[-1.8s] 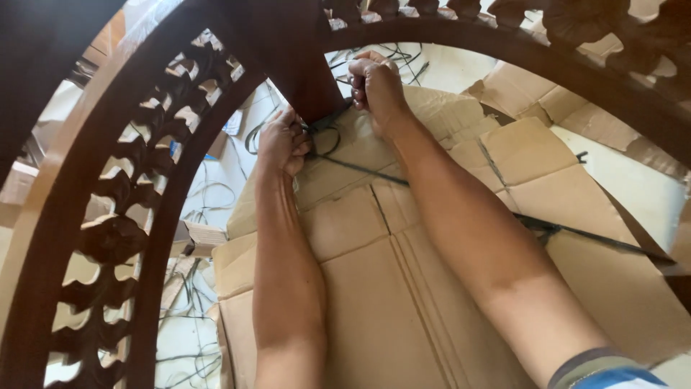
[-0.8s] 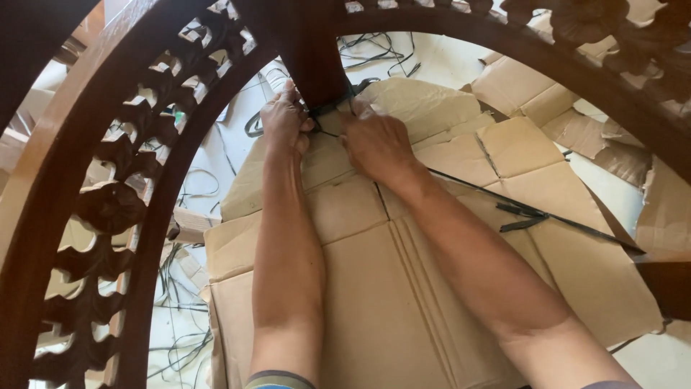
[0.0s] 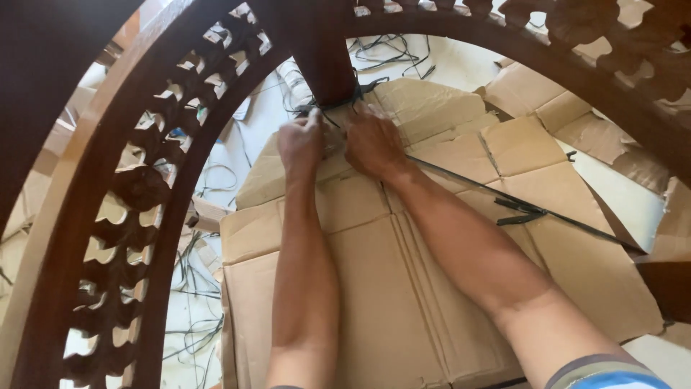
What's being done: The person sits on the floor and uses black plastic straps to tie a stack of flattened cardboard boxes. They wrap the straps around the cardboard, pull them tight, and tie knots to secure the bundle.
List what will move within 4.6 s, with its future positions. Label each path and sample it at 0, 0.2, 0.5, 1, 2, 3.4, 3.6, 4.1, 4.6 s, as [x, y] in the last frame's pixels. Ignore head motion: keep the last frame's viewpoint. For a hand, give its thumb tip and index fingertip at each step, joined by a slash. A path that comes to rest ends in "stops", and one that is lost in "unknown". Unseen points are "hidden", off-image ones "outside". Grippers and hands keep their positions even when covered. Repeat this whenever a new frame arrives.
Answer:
black plastic strap: [337, 110] [342, 108] [347, 109] [393, 103] [403, 155] [388, 241] [395, 251] [441, 265] [431, 251]
left hand: [312, 113]/[319, 122] [330, 113]/[339, 124] [339, 109]/[343, 115] [328, 110]/[337, 116] [336, 113]/[342, 120] [336, 110]/[343, 120] [334, 110]/[343, 118] [329, 111]/[343, 117] [328, 110]/[340, 113]
right hand: [351, 138]/[347, 128] [347, 137]/[343, 122] [358, 121]/[360, 104] [402, 125]/[413, 129] [427, 188]/[423, 188] [421, 167]/[418, 142] [442, 185]/[441, 177] [494, 351]/[491, 348] [392, 166]/[420, 165]

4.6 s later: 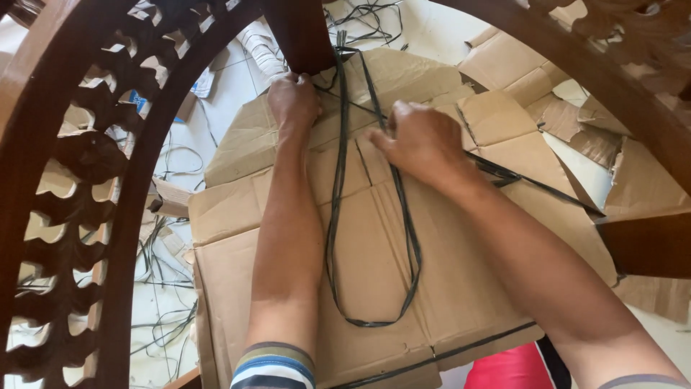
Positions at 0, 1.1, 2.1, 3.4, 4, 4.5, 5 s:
black plastic strap: [408, 221] [382, 219] [337, 204] [391, 190] [396, 198] [393, 206] [396, 204]
left hand: [301, 79]/[314, 82] [302, 79]/[317, 86] [300, 79]/[314, 90] [296, 83]/[287, 65] [291, 94]/[293, 76] [333, 82]/[326, 62] [345, 76]/[338, 62]
right hand: [370, 135]/[397, 135] [366, 163]/[388, 157] [352, 134]/[340, 131] [410, 144]/[415, 148] [407, 169]/[411, 174] [402, 178]/[411, 184] [404, 177]/[410, 183]

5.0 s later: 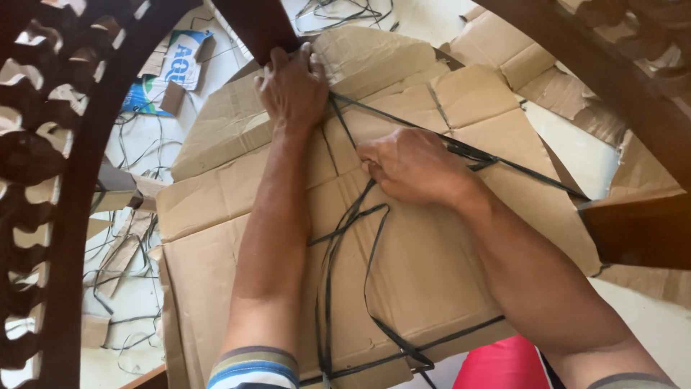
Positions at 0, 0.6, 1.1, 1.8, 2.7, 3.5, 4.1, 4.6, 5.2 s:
black plastic strap: [365, 192] [347, 206] [333, 246] [388, 327] [362, 296] [355, 323] [312, 331] [282, 345] [265, 358]
left hand: [312, 57]/[306, 43] [315, 109]/[296, 74] [331, 184]/[322, 147] [368, 323]/[347, 255] [364, 320]/[353, 298] [332, 377]/[312, 360] [316, 378]/[324, 370] [282, 372]/[288, 371] [263, 379]/[269, 380]
right hand: [371, 164]/[379, 169] [357, 175]/[356, 174] [345, 213]/[349, 210] [364, 290]/[372, 283] [371, 346]/[381, 357] [360, 384]/outside outside outside outside

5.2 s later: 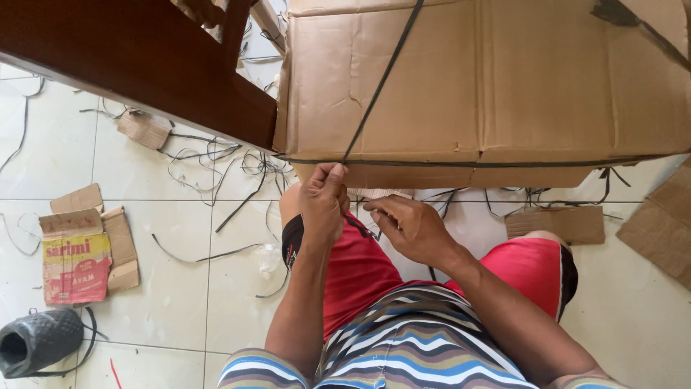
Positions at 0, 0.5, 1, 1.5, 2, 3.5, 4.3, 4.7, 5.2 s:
black plastic strap: [354, 143] [320, 144] [304, 146] [299, 152] [299, 156] [325, 158] [332, 152] [325, 151] [318, 153]
left hand: [340, 166]/[344, 170] [307, 164]/[312, 168] [289, 162]/[294, 167] [287, 166]/[292, 174] [289, 173]/[294, 178] [303, 187]/[311, 196] [309, 197]/[317, 202] [287, 188]/[299, 187] [303, 176]/[313, 175]
right hand: [376, 212]/[363, 207] [365, 215]/[353, 215] [358, 209]/[348, 213] [353, 210]/[343, 214] [343, 219]/[333, 222] [336, 173]/[321, 165] [320, 166]/[317, 184] [314, 188]/[309, 195] [308, 203]/[307, 206]

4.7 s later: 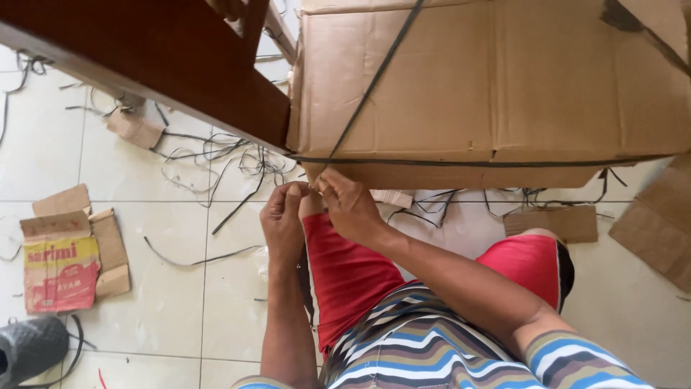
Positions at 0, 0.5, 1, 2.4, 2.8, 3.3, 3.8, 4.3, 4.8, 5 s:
black plastic strap: [335, 149] [327, 152] [310, 148] [297, 195] [283, 188] [258, 154] [255, 140] [245, 121] [267, 102] [277, 103]
left hand: [297, 186]/[308, 186] [313, 174]/[322, 174] [288, 169]/[295, 175] [260, 149]/[261, 158] [245, 151]/[250, 155] [230, 153]/[230, 161] [224, 132]/[228, 134] [217, 96]/[222, 96] [246, 71]/[248, 70] [263, 62]/[263, 61]
right hand: [324, 186]/[318, 194] [317, 202]/[315, 205] [302, 196]/[293, 195] [324, 114]/[309, 113] [324, 110]/[307, 115] [326, 110]/[304, 114] [356, 98]/[356, 101] [369, 107]/[372, 115] [375, 104]/[379, 117] [360, 111]/[360, 121]

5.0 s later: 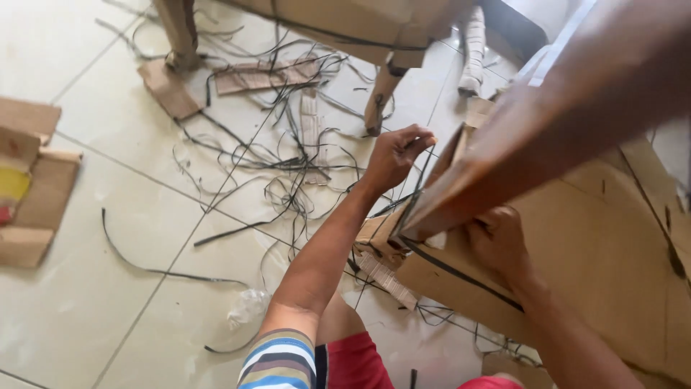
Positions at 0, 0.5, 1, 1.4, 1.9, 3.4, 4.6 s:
black plastic strap: [421, 178] [510, 186] [526, 193] [450, 194] [484, 196] [590, 301] [554, 245]
left hand: [435, 140]/[436, 139] [395, 140]/[434, 135] [419, 146]/[431, 148] [370, 174]/[372, 177] [485, 248]/[475, 217] [503, 253]/[513, 231] outside/[658, 263]
right hand: [472, 221]/[471, 230] [471, 207]/[462, 196] [453, 185]/[450, 181] [459, 197]/[461, 196] [491, 235]/[493, 233] [690, 357]/[678, 366] outside/[689, 291]

